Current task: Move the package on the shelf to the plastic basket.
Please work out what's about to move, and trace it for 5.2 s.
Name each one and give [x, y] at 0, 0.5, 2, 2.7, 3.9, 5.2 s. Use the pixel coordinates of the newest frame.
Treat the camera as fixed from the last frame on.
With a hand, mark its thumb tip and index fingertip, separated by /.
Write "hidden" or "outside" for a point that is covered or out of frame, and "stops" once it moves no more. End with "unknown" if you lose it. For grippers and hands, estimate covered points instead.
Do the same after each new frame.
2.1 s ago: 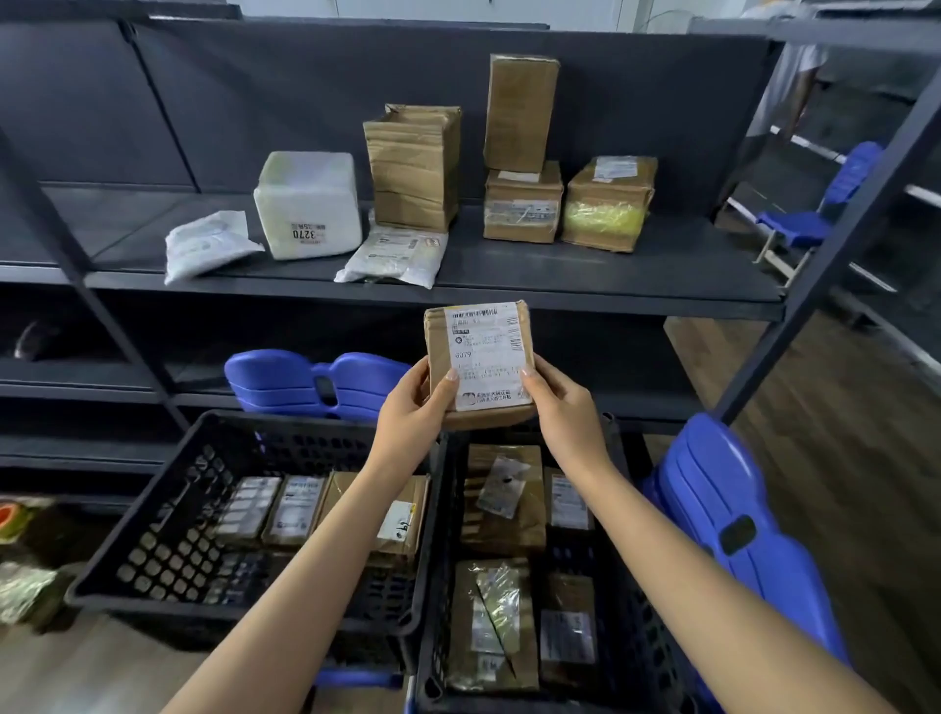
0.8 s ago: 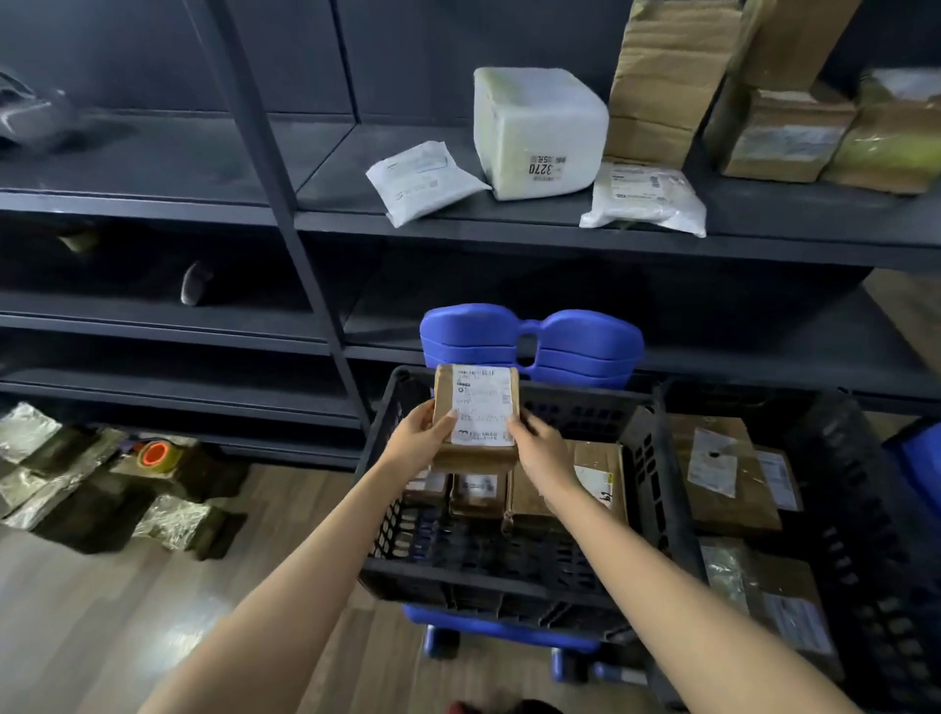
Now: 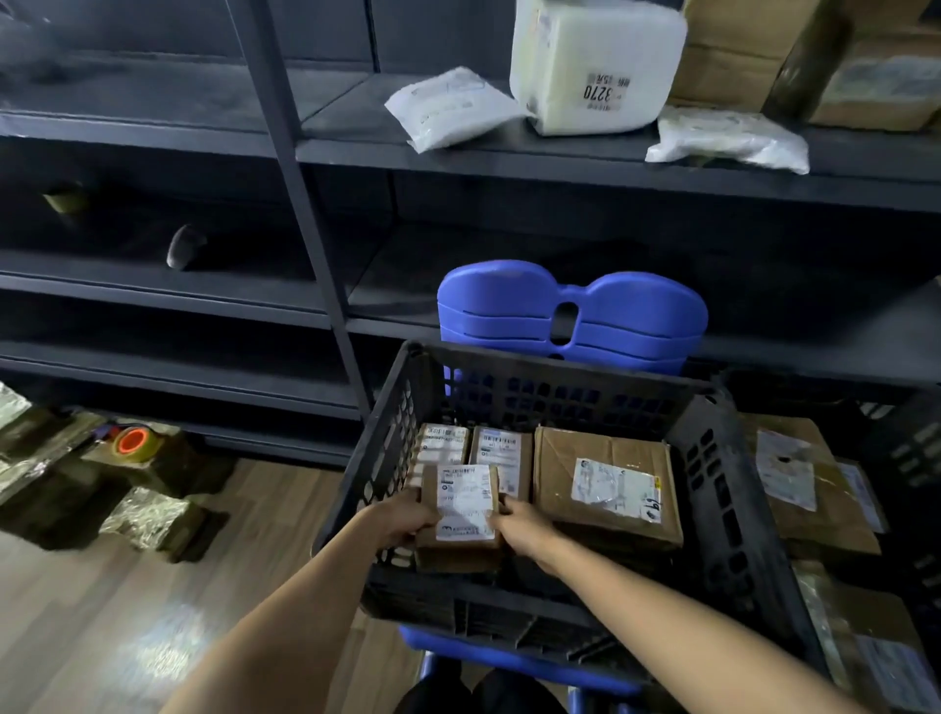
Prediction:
small cardboard box with white label: [459, 515] [454, 535] [431, 536] [444, 511] stops
white foam box: [595, 65] [595, 65] [595, 65] [595, 65] [595, 65] [603, 36]
left hand: [440, 519]/[439, 511] [434, 539]/[432, 540] [410, 554]/[426, 505] [457, 467]/[440, 413] [642, 98]/[604, 42] [571, 1]/[555, 36]
right hand: [484, 513]/[485, 501] [477, 548]/[479, 534] [466, 587]/[454, 511] [525, 469]/[515, 412] [752, 86]/[762, 33] outside/[638, 27]

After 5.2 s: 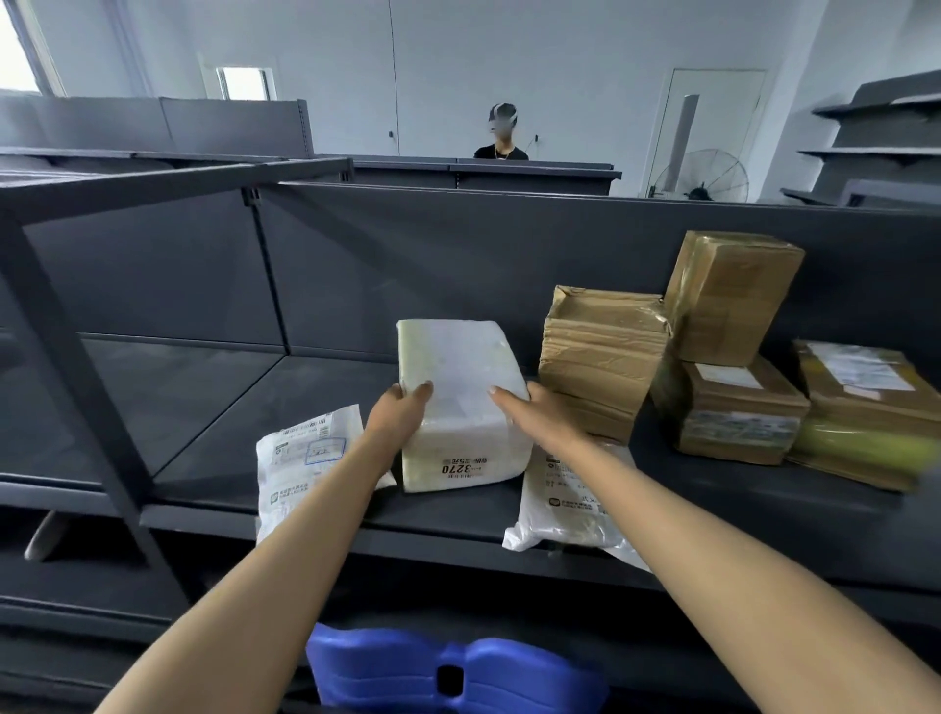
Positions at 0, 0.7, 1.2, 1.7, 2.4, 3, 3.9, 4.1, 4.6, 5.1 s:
white foam box: [462, 402] [522, 478] [504, 684] outside outside outside outside outside outside outside
left hand: [426, 382]/[421, 394] [464, 507]/[478, 450] outside outside outside outside outside outside outside outside
right hand: [489, 386]/[493, 396] [626, 542]/[598, 512] outside unknown

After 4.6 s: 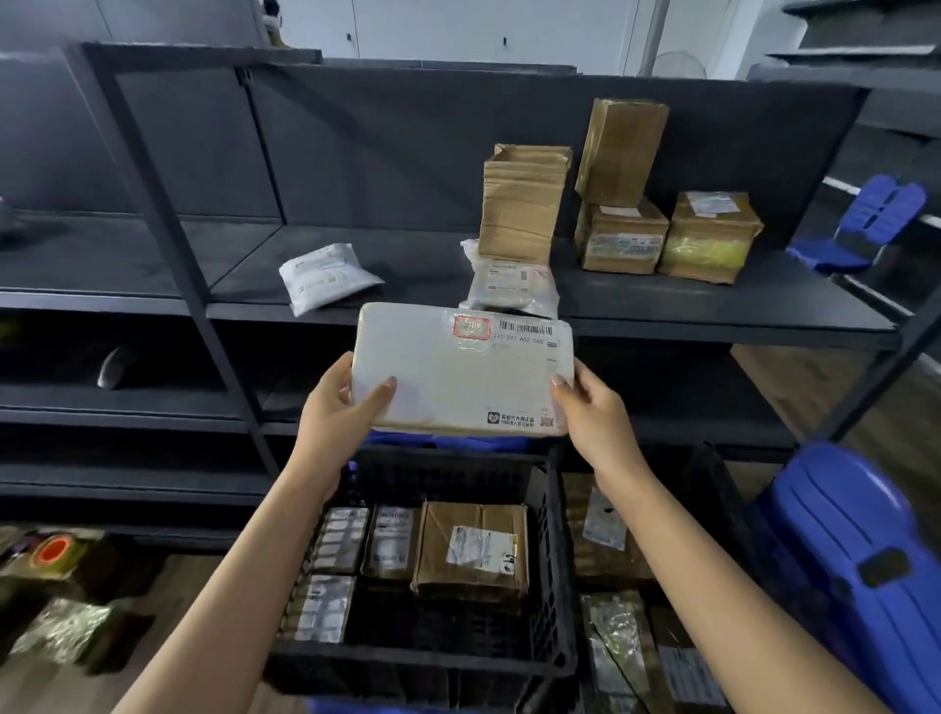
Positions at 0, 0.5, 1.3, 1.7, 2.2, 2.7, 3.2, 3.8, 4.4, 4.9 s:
white foam box: [463, 369] [441, 474] [444, 591] [454, 599] [457, 611] [459, 621] stops
left hand: [392, 378]/[389, 352] [375, 475]/[367, 464] [398, 587]/[387, 593] [402, 606]/[386, 611] [410, 612]/[397, 604] [407, 642]/[408, 630] [410, 636]/[400, 588] [415, 641]/[420, 578] [403, 453]/[393, 394] [474, 331]/[457, 272]
right hand: [553, 377]/[553, 353] [523, 472]/[518, 457] [505, 579]/[506, 575] [514, 586]/[516, 585] [512, 608]/[512, 610] [504, 627]/[516, 628] [505, 622]/[526, 579] [474, 640]/[482, 583] [467, 443]/[489, 399] [518, 329]/[537, 287]

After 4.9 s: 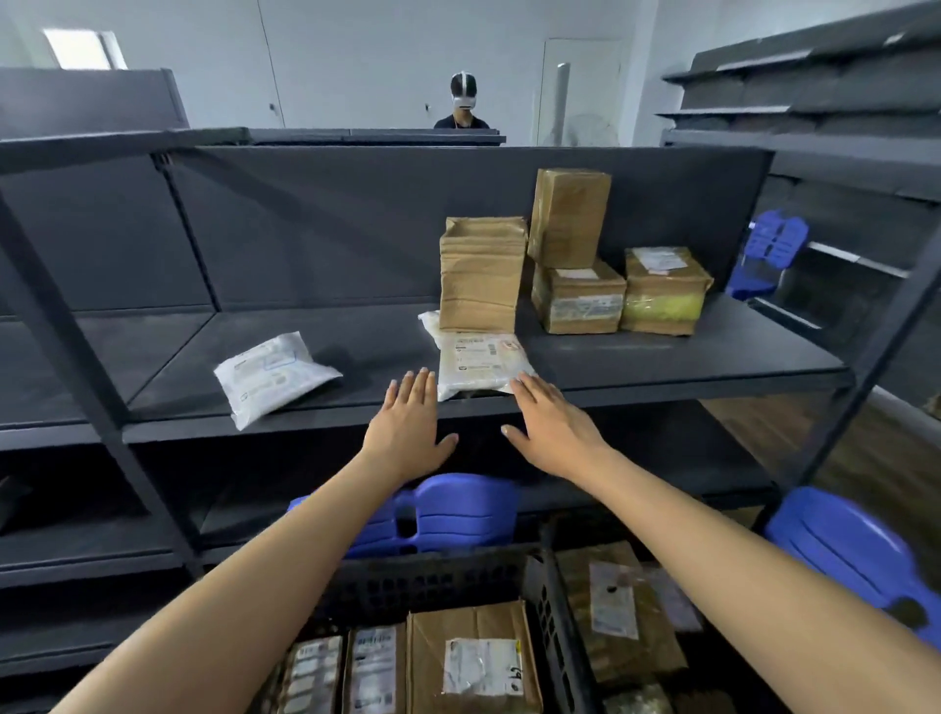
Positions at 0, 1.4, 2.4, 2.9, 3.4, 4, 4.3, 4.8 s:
creased cardboard box: [481, 274] [484, 267] [484, 347] [465, 428] [481, 498] [524, 569] [676, 597] [920, 632]
left hand: [456, 428]/[428, 364] [465, 242]/[459, 253] [442, 372]/[448, 366] [427, 456]/[433, 442] [429, 507]/[428, 478] [470, 558]/[461, 527] [589, 576]/[561, 537] [745, 617]/[705, 586]
right hand: [503, 420]/[517, 370] [501, 238]/[510, 258] [536, 362]/[512, 350] [522, 462]/[522, 419] [524, 487]/[520, 443] [550, 538]/[542, 495] [665, 564]/[655, 518] [804, 602]/[792, 558]

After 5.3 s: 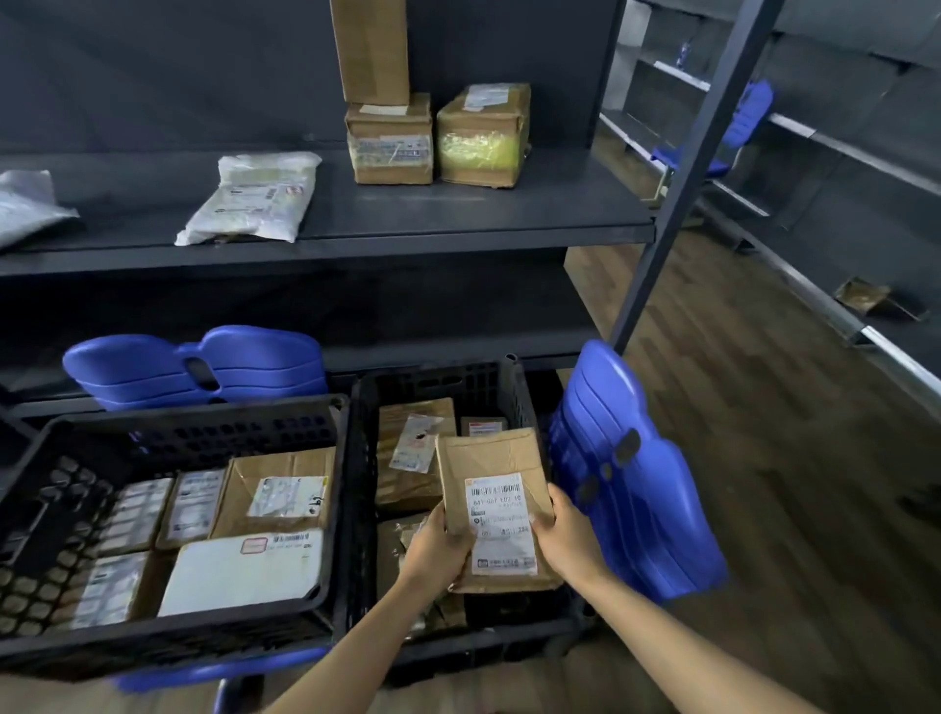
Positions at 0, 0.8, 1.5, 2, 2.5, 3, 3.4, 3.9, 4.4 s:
creased cardboard box: [498, 511] [496, 552] [499, 560] [495, 542] stops
left hand: [474, 524]/[464, 506] [488, 563]/[477, 547] [490, 577]/[483, 563] [470, 600]/[471, 537] [456, 566]/[443, 510] [404, 387]/[370, 328] [353, 273]/[313, 206] [341, 112]/[304, 50] [349, 36]/outside
right hand: [530, 512]/[535, 483] [521, 557]/[538, 518] [537, 570]/[530, 511] [521, 581]/[513, 537] [507, 556]/[499, 505] [463, 379]/[461, 323] [432, 268]/[439, 211] [413, 113]/[425, 69] [407, 14]/outside

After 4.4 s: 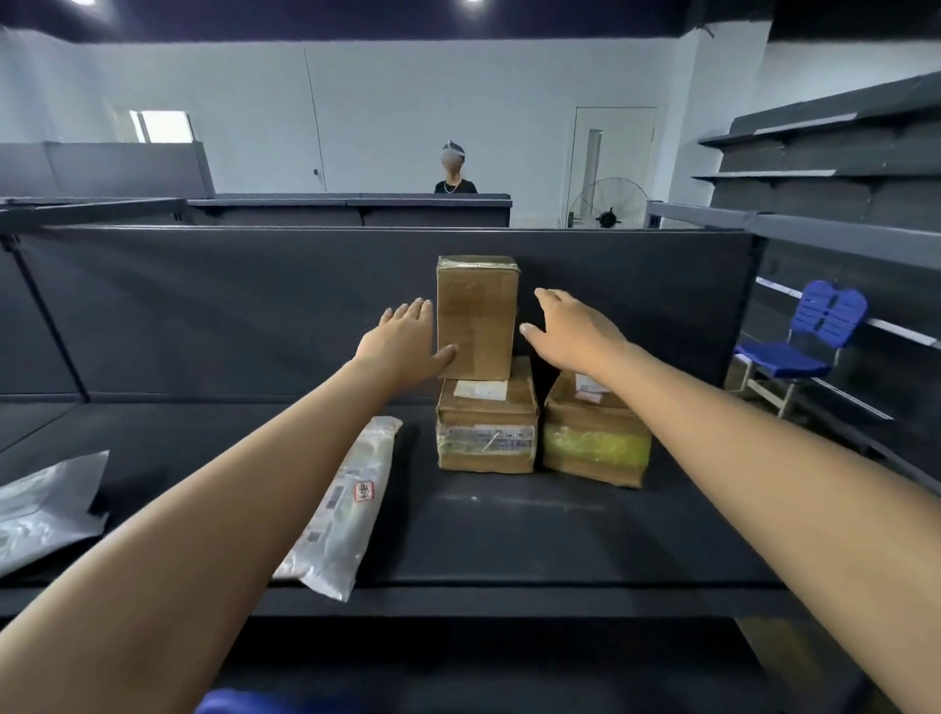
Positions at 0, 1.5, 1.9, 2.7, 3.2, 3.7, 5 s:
tall smooth taped cardboard box: [476, 317] [482, 321] [487, 404] outside outside outside outside
left hand: [455, 345]/[425, 294] [465, 296]/[459, 329] [465, 442]/[458, 394] unknown
right hand: [524, 322]/[539, 284] [508, 296]/[503, 319] [518, 445]/[516, 432] outside unknown

